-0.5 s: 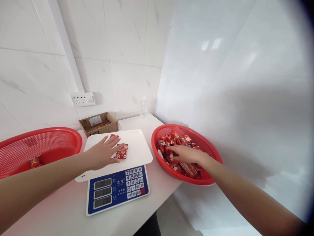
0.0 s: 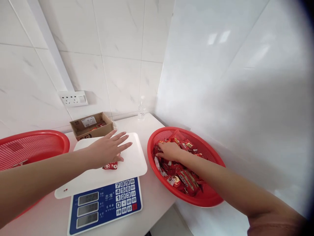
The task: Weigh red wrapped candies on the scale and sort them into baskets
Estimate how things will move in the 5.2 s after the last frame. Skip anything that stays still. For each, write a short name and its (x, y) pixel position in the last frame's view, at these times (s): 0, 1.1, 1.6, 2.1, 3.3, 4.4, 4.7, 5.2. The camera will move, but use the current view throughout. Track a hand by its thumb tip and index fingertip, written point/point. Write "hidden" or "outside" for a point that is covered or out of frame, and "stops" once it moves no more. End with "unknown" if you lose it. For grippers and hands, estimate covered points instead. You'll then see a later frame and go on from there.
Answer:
red snack packet with printed picture: hidden hidden hidden hidden (96, 154) (95, 155) (95, 155) (105, 159)
red and white candy packet: hidden hidden hidden (180, 153) (133, 173) outside (115, 228) (135, 223)
left hand: (122, 159)/(131, 145) (86, 170)/(86, 167) (55, 202)/(63, 174) (47, 213)/(60, 187) (91, 149)/(96, 148) outside (92, 223)/(104, 194) (117, 148)/(117, 141)
right hand: (158, 154)/(158, 148) (170, 172)/(167, 160) (175, 177)/(169, 165) (180, 154)/(178, 152) (124, 171)/(128, 169) outside outside (116, 226)/(122, 233)

